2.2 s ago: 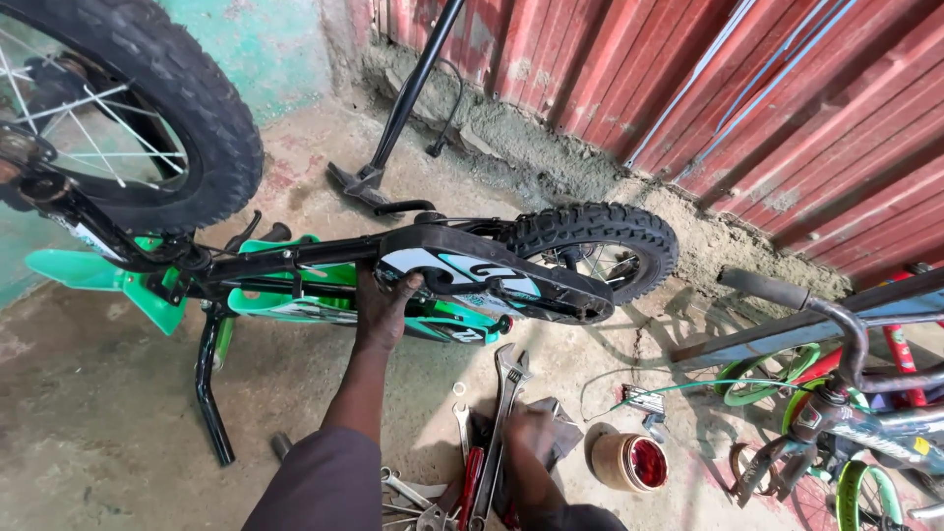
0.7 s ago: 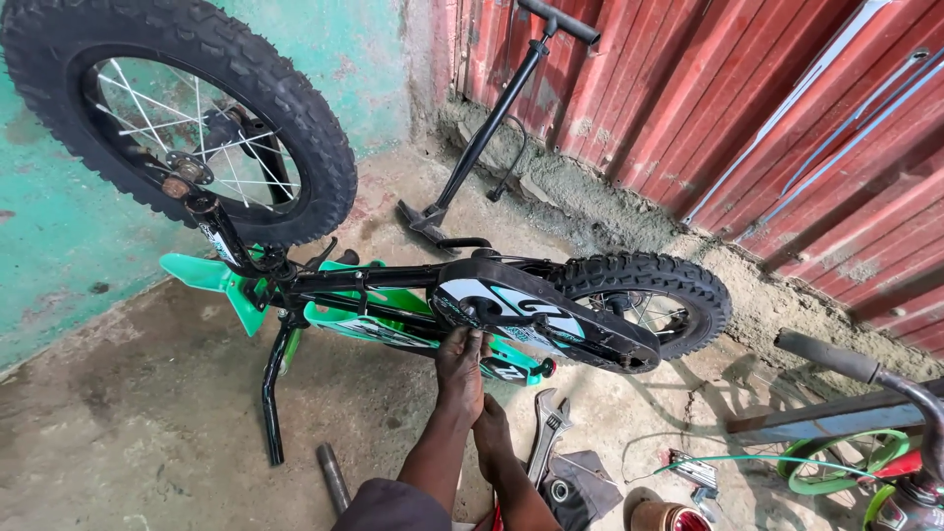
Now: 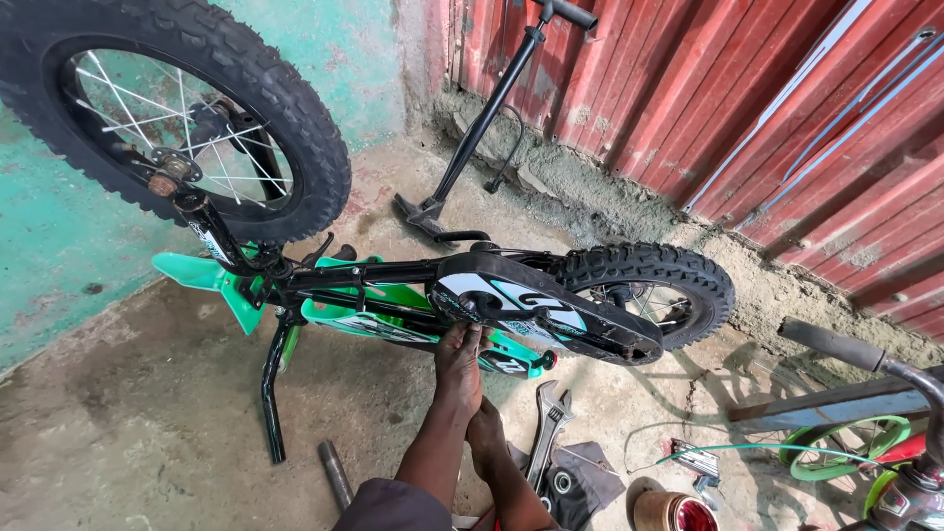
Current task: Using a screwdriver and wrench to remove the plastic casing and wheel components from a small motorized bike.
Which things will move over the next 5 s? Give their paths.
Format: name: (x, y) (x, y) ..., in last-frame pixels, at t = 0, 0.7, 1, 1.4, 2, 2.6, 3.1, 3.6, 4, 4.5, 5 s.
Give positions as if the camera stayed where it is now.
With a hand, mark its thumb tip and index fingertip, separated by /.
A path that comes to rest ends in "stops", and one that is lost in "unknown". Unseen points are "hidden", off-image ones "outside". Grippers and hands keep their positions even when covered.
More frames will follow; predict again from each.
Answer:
right hand: (468, 393)/(457, 406) (470, 397)/(459, 400) (475, 392)/(466, 396) (471, 386)/(466, 383) (467, 374)/(462, 370) (476, 370)/(470, 366) (481, 367)/(474, 362) (478, 380)/(471, 374) (489, 374)/(476, 368) (470, 381)/(464, 375) (456, 379)/(457, 367)

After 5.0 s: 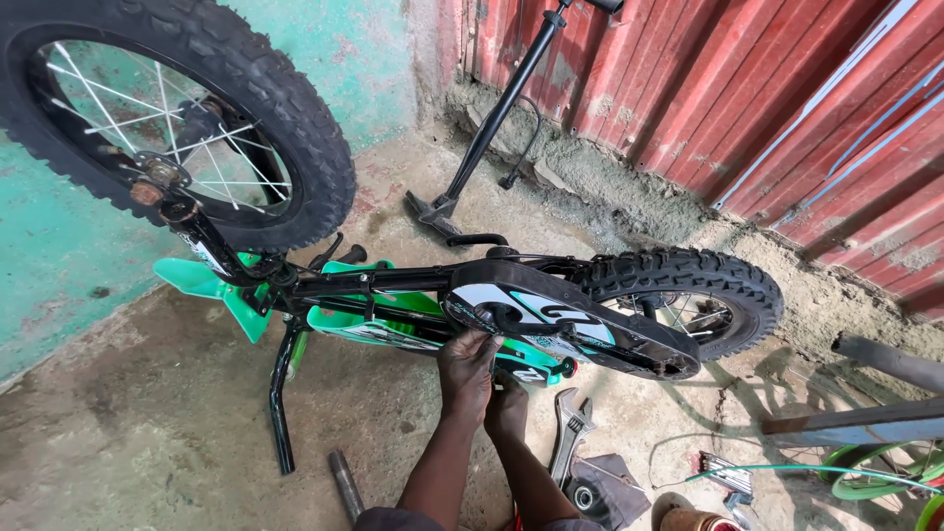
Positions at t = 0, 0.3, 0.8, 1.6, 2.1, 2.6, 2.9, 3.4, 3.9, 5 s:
small green motocross-style bike: (406, 289) (406, 289) (406, 289) (406, 289) (406, 289) (406, 289) (406, 289) (424, 299) (428, 284) (474, 201)
red-handled screwdriver: (494, 373) (493, 375) (498, 377) hidden hidden hidden (494, 419) (532, 379) hidden (673, 95)
left hand: (503, 339)/(501, 332) (504, 341)/(504, 334) (505, 343)/(505, 336) (507, 344)/(509, 341) (508, 347)/(503, 344) (508, 349)/(501, 346) (480, 348)/(472, 343) (447, 291)/(442, 283) (461, 268)/(459, 261) (408, 233)/(443, 249)
right hand: (472, 387)/(473, 374) (485, 391)/(486, 381) (493, 388)/(494, 382) (484, 396)/(481, 388) (479, 394)/(473, 388) (487, 399)/(479, 393) (500, 415)/(500, 413) (568, 366)/(559, 356) (568, 282)/(552, 273) (627, 178)/(630, 126)

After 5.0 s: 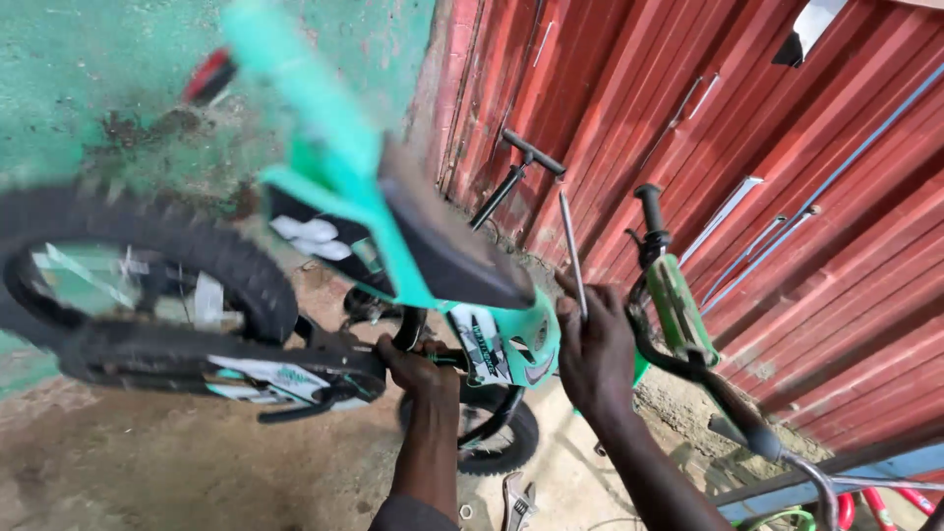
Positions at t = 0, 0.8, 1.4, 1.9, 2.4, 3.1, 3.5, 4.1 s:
small green motocross-style bike: (443, 317) (472, 419) (506, 405) (504, 380) stops
red-handled screwdriver: (574, 265) (543, 383) (579, 363) (533, 463) (481, 427) stops
left hand: (378, 332)/(407, 347) (478, 405)/(499, 404) (445, 471)/(445, 435) (454, 449)/(452, 427) (458, 448)/(456, 429) stops
right hand: (547, 313)/(549, 279) (541, 423)/(554, 346) (586, 419)/(598, 358) (572, 472)/(555, 441) (498, 419)/(496, 422) (492, 412)/(488, 409) (494, 410)/(492, 407) (485, 418)/(492, 408)

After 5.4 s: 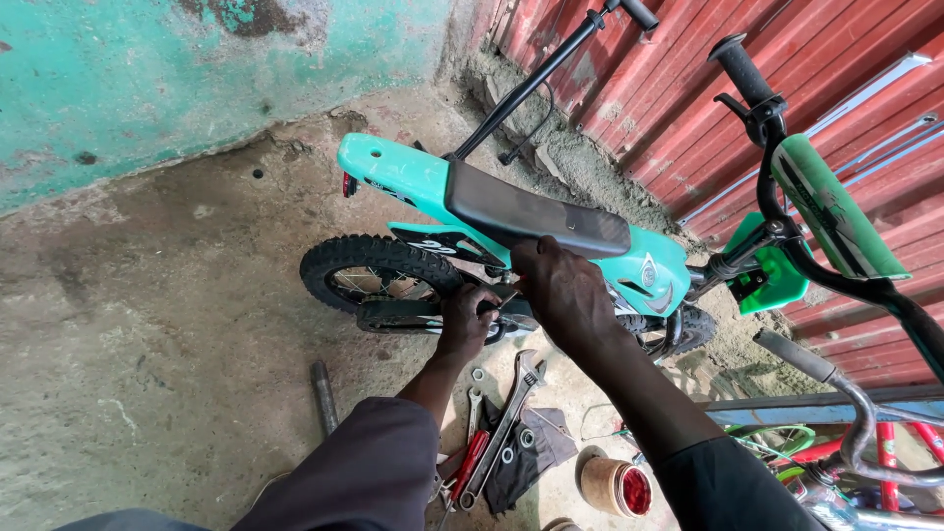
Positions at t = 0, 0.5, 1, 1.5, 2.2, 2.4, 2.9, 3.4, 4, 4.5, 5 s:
right hand: (522, 283)/(525, 276) (517, 262)/(562, 277) (507, 253)/(548, 261) (522, 263)/(558, 274) (524, 243)/(558, 254) (523, 247)/(556, 256) (518, 252)/(551, 257) (507, 263)/(529, 259) (510, 272)/(513, 262) (511, 257)/(555, 245) (527, 287)/(530, 280)

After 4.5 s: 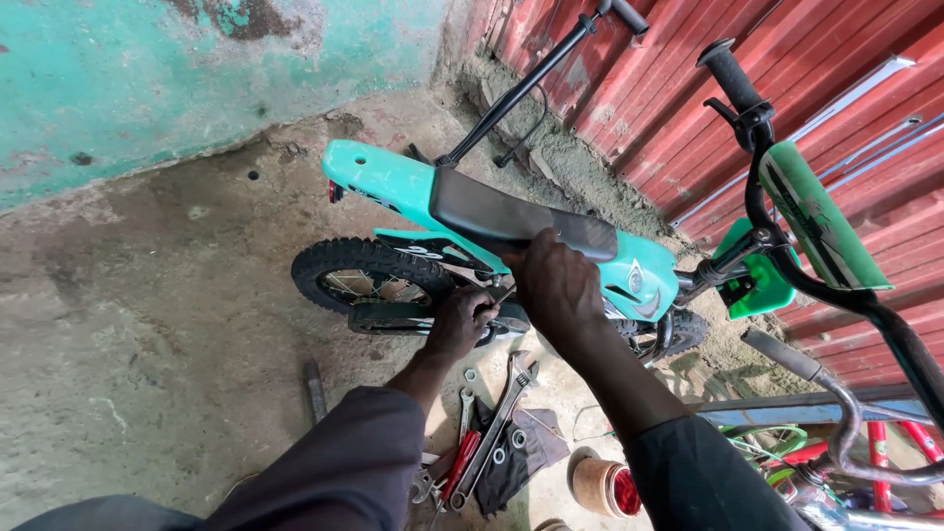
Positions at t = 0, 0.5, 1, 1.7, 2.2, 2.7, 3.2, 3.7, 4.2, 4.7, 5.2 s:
red-handled screwdriver: (509, 292) (511, 294) (502, 289) (521, 266) (511, 270) (509, 269) (516, 254) (511, 266) (498, 272) (496, 279) (501, 282)
left hand: (500, 316)/(495, 308) (499, 323)/(498, 304) (493, 318)/(493, 305) (523, 309)/(471, 262) (513, 291)/(484, 281) (509, 285)/(507, 286) (509, 293)/(501, 292) (509, 296)/(496, 294) stops
right hand: (501, 260)/(545, 248) (518, 290)/(521, 283) (497, 270)/(511, 261) (518, 274)/(529, 264) (515, 261)/(528, 248) (501, 252)/(512, 241) (507, 245)/(541, 235) (515, 249)/(523, 235) (495, 261)/(490, 238) (492, 236)/(531, 222) (491, 251)/(519, 236)

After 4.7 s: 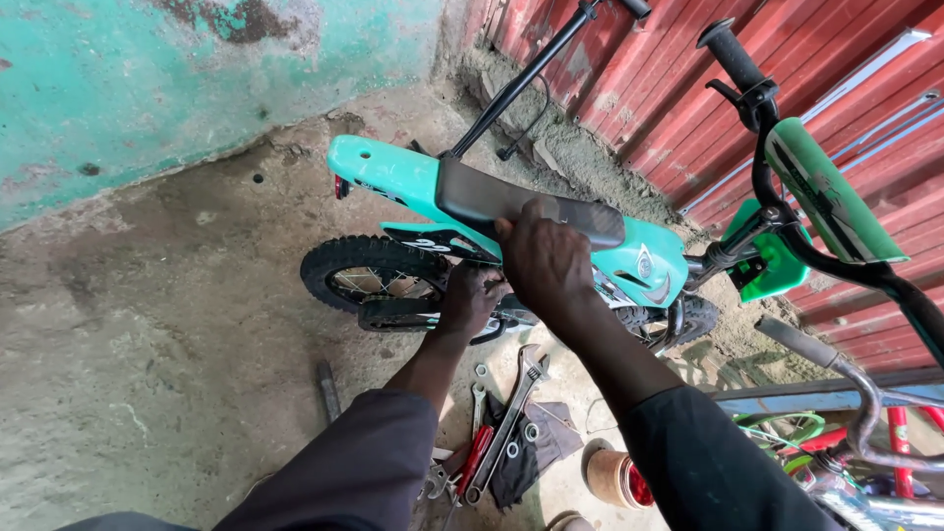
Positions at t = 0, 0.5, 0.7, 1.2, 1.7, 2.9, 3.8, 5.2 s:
right hand: (498, 230)/(537, 215) (499, 245)/(525, 229) (494, 243)/(523, 227) (487, 234)/(529, 240) (497, 246)/(536, 244) (520, 249)/(539, 242) (515, 246)/(538, 257) (519, 246)/(540, 249)

